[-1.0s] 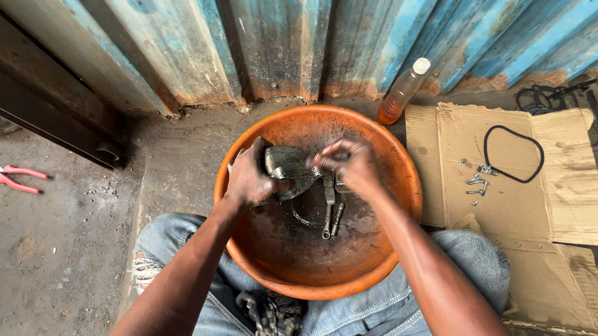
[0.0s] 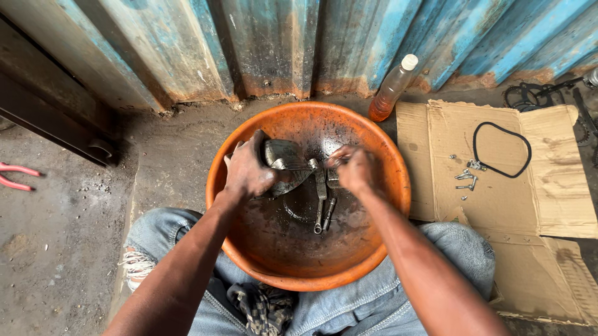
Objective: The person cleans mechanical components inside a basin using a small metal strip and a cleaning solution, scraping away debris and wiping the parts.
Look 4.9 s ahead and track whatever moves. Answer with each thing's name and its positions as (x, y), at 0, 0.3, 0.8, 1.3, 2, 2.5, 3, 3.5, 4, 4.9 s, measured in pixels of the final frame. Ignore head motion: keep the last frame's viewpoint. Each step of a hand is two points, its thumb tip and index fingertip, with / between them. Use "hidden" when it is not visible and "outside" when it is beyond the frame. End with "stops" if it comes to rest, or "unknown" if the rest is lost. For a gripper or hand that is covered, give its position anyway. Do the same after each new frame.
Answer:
thin metal scraping strip: (308, 168) (304, 166) (303, 164) (296, 162) (300, 168) (299, 172) (298, 171) (306, 170) (303, 169) (310, 170)
left hand: (289, 175)/(272, 138) (290, 177)/(272, 145) (290, 176)/(271, 142) (289, 177)/(271, 145) (293, 176)/(274, 147) (295, 182)/(270, 149) (286, 173)/(264, 143) (290, 177)/(264, 143) (295, 176)/(259, 142) (296, 178)/(265, 141)
right hand: (342, 164)/(335, 164) (321, 160)/(319, 159) (320, 154)/(315, 156) (298, 166)/(297, 159) (315, 167)/(307, 164) (317, 168)/(302, 166) (302, 171)/(299, 169) (315, 174)/(312, 172) (311, 168)/(310, 166) (318, 166)/(319, 162)

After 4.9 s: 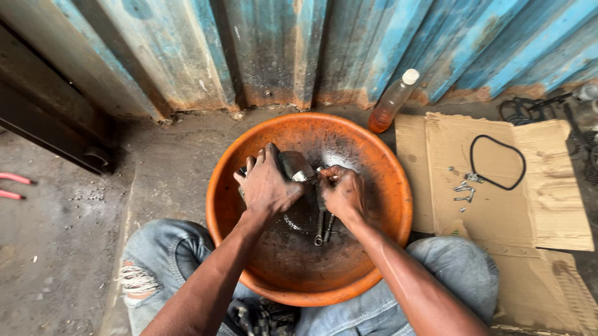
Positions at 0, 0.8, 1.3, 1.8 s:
dark metal engine cover: (292, 173) (283, 173) (278, 182) (290, 203)
thin metal scraping strip: (315, 180) (352, 227) stops
flat grimy rectangular metal piece: (325, 197) (325, 197) (332, 157) (326, 149)
left hand: (302, 188)/(271, 151) (296, 184)/(252, 147) (298, 196)/(252, 151) (313, 218)/(275, 181)
right hand: (323, 176)/(324, 172) (336, 200)/(337, 197) (329, 166)/(328, 168) (319, 164)/(336, 145)

